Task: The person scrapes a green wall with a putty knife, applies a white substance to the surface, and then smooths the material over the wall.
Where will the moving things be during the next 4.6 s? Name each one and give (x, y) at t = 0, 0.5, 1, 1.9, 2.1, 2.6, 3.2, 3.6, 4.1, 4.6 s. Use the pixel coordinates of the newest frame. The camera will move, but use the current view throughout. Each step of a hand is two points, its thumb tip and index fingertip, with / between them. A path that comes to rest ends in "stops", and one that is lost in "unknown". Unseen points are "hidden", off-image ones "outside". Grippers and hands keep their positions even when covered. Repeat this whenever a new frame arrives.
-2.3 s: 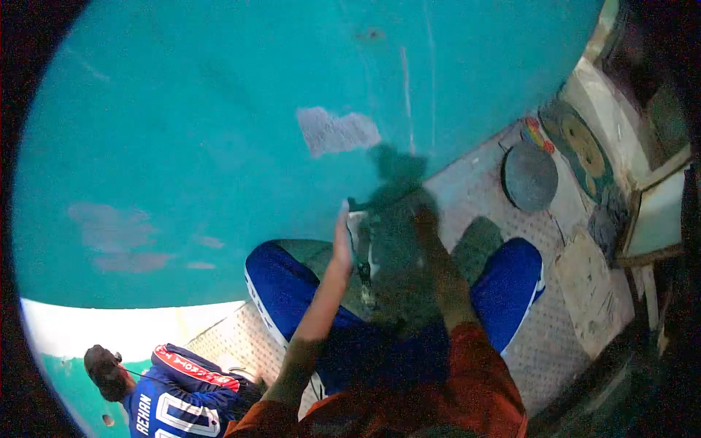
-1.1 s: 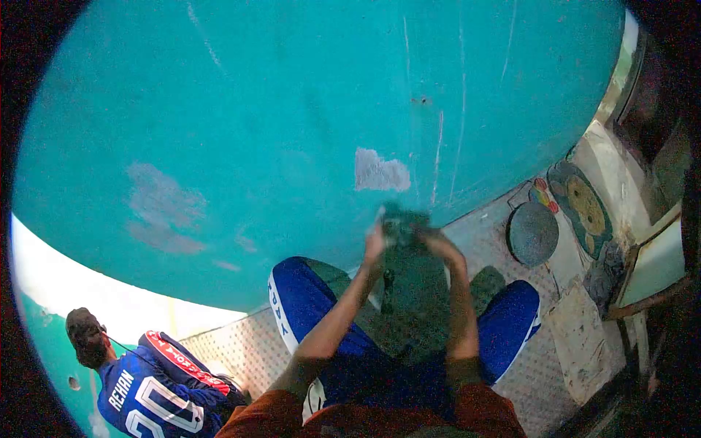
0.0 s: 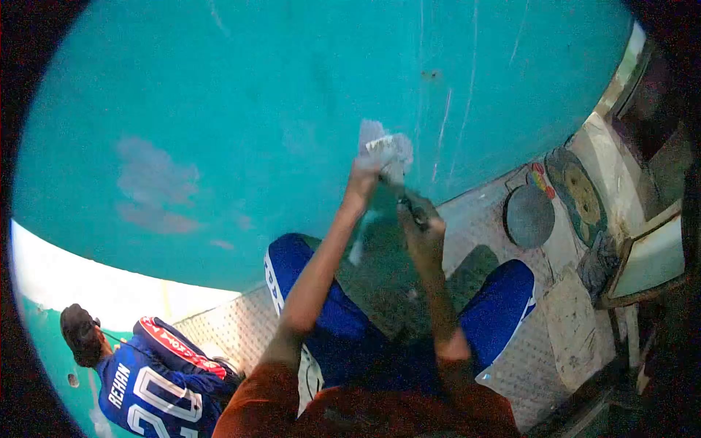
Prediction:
putty knife with black handle: (394, 184) (464, 192) (428, 199) (361, 199) (355, 192) (349, 163) (342, 152) (349, 179) (344, 164) (349, 173)
left hand: (384, 158)/(393, 162) (405, 220)/(414, 206) (402, 231)/(410, 223) (351, 170)/(372, 168) (349, 162)/(368, 164) (344, 143)/(357, 154) (341, 126)/(352, 133) (342, 148)/(354, 158) (339, 128)/(356, 135) (347, 140)/(357, 150)
right hand: (400, 212)/(407, 194) (474, 217)/(475, 210) (430, 224)/(427, 225) (365, 219)/(364, 220) (355, 213)/(354, 210) (350, 191)/(350, 188) (344, 170)/(343, 176) (349, 198)/(347, 198) (345, 177)/(344, 186) (349, 189)/(348, 190)

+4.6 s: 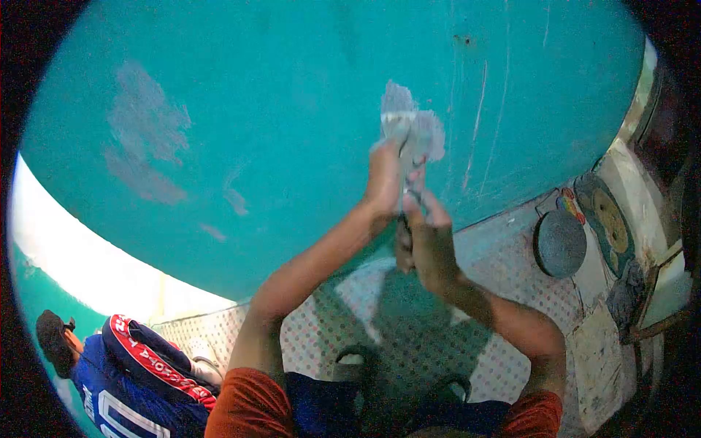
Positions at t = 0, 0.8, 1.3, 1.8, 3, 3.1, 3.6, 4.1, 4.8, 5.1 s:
putty knife with black handle: (406, 175) (407, 184) (421, 167) (427, 181) (440, 180) (441, 194) (456, 168) (462, 180) (500, 180) (473, 225)
left hand: (407, 126)/(419, 144) (409, 130)/(424, 146) (414, 105)/(438, 121) (427, 121)/(446, 138) (431, 121)/(447, 139) (430, 127)/(443, 141) (454, 102)/(467, 126) (461, 115)/(473, 137) (494, 85)/(512, 120) (478, 166)/(482, 185)
right hand: (408, 198)/(403, 201) (409, 200)/(402, 201) (426, 189)/(418, 196) (433, 206)/(423, 192) (447, 221)/(458, 202) (446, 232)/(454, 214) (460, 215)/(468, 204) (467, 228)/(477, 213) (500, 234)/(512, 209) (465, 276)/(470, 266)

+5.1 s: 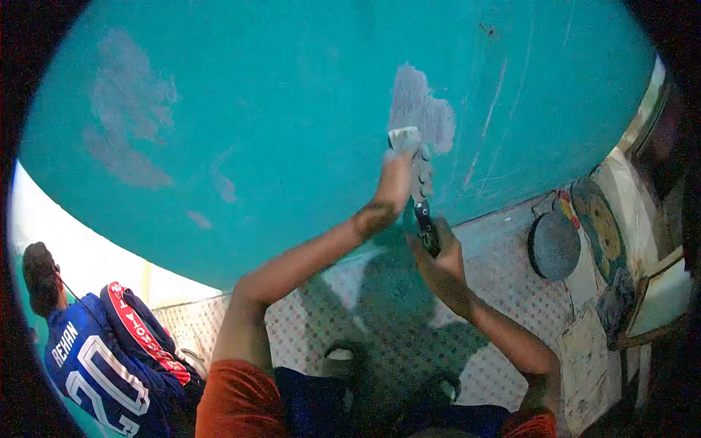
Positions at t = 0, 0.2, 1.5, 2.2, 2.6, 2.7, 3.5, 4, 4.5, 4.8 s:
putty knife with black handle: (417, 188) (417, 200) (431, 186) (419, 185) (417, 190) (423, 187) (409, 177) (417, 162) (415, 177) (415, 179)
left hand: (418, 136)/(425, 154) (426, 174)/(419, 180) (419, 137)/(434, 152) (413, 140)/(426, 149) (411, 139)/(418, 155) (416, 135)/(421, 151) (412, 126)/(414, 140) (414, 104)/(420, 121) (409, 118)/(417, 133) (409, 122)/(418, 137)
right hand: (412, 235)/(420, 229) (418, 243)/(417, 245) (443, 228)/(444, 211) (439, 212)/(433, 238) (437, 211)/(432, 243) (444, 206)/(438, 234) (422, 203)/(419, 229) (432, 188)/(427, 214) (429, 198)/(423, 226) (426, 199)/(421, 229)

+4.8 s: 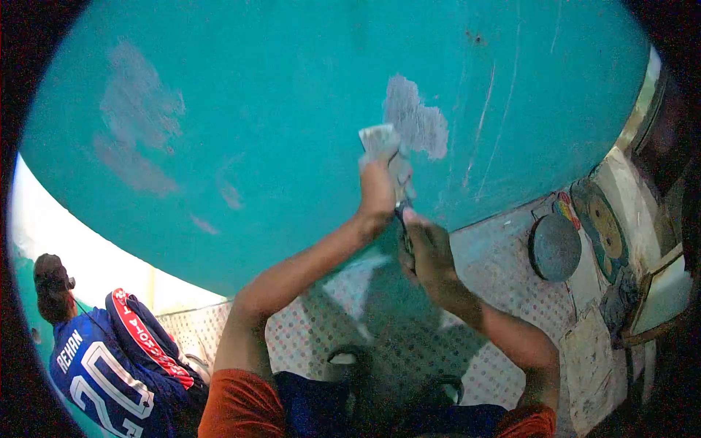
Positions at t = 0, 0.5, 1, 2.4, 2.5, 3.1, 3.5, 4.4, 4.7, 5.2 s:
putty knife with black handle: (396, 191) (404, 177) (408, 173) (404, 172) (406, 167) (384, 172) (379, 169) (418, 248) (414, 259) (414, 270)
left hand: (390, 135)/(400, 148) (399, 126)/(410, 142) (400, 121)/(421, 130) (401, 122)/(416, 126) (398, 113)/(413, 113) (403, 124)/(413, 143) (375, 113)/(398, 129) (403, 237)/(400, 224) (390, 229)/(379, 237) (392, 244)/(392, 247)
right hand: (406, 210)/(403, 239) (420, 197)/(414, 226) (427, 191)/(418, 222) (419, 191)/(416, 220) (425, 182)/(419, 212) (364, 226)/(362, 231) (381, 208)/(378, 230) (434, 277)/(436, 276) (431, 288)/(431, 283) (427, 293)/(431, 286)

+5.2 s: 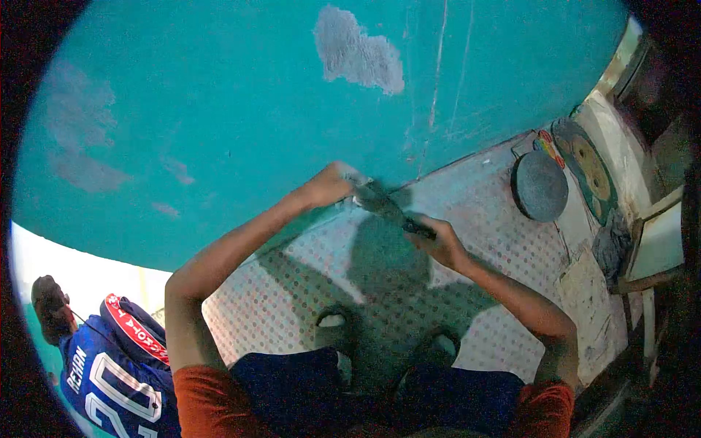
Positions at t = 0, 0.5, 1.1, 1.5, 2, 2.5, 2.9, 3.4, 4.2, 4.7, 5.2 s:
putty knife with black handle: (392, 212) (391, 212) (446, 147) (442, 112) (442, 123) (441, 133) (448, 123) (453, 97) (387, 174) (359, 178) (357, 178)
left hand: (364, 186)/(366, 191) (355, 188)/(352, 192) (360, 167)/(356, 175) (361, 174)/(357, 182) (361, 176)/(361, 181) (361, 177)/(365, 181) (368, 178)/(370, 183) (365, 180)/(367, 185) (402, 134)/(412, 141) (380, 140)/(389, 153) (379, 142)/(387, 154)
right hand: (410, 236)/(413, 228) (409, 231)/(414, 234) (445, 176)/(445, 185) (437, 142)/(439, 151) (435, 150)/(437, 157) (441, 144)/(442, 152) (442, 147)/(443, 154) (444, 123)/(446, 140) (407, 181)/(410, 189) (443, 82)/(457, 79) (478, 50)/(474, 65)

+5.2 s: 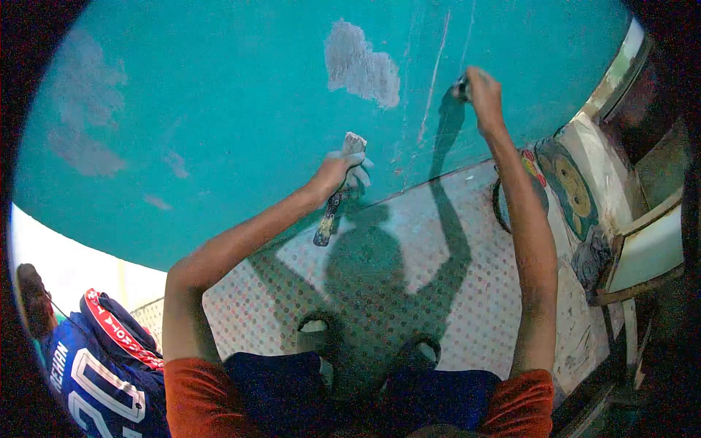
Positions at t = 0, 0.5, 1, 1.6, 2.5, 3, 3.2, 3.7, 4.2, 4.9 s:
putty knife with black handle: (338, 188) (346, 175) (344, 162) (348, 142) (352, 132) (355, 137) (354, 120) (341, 129) (348, 134) (346, 115)
left hand: (361, 155)/(369, 167) (361, 126)/(379, 150) (333, 104)/(365, 120) (341, 83)/(372, 99) (338, 76)/(365, 93) (341, 82)/(365, 100) (341, 74)/(362, 90) (325, 73)/(350, 92) (334, 79)/(356, 97) (326, 65)/(354, 81)
right hand: (465, 69)/(461, 83) (397, 232)/(402, 222) (376, 179)/(357, 192) (351, 189)/(350, 178) (362, 168)/(369, 148) (366, 172)/(372, 155) (365, 160)/(372, 141) (350, 166)/(359, 150) (359, 165)/(365, 149) (361, 156)/(370, 136)

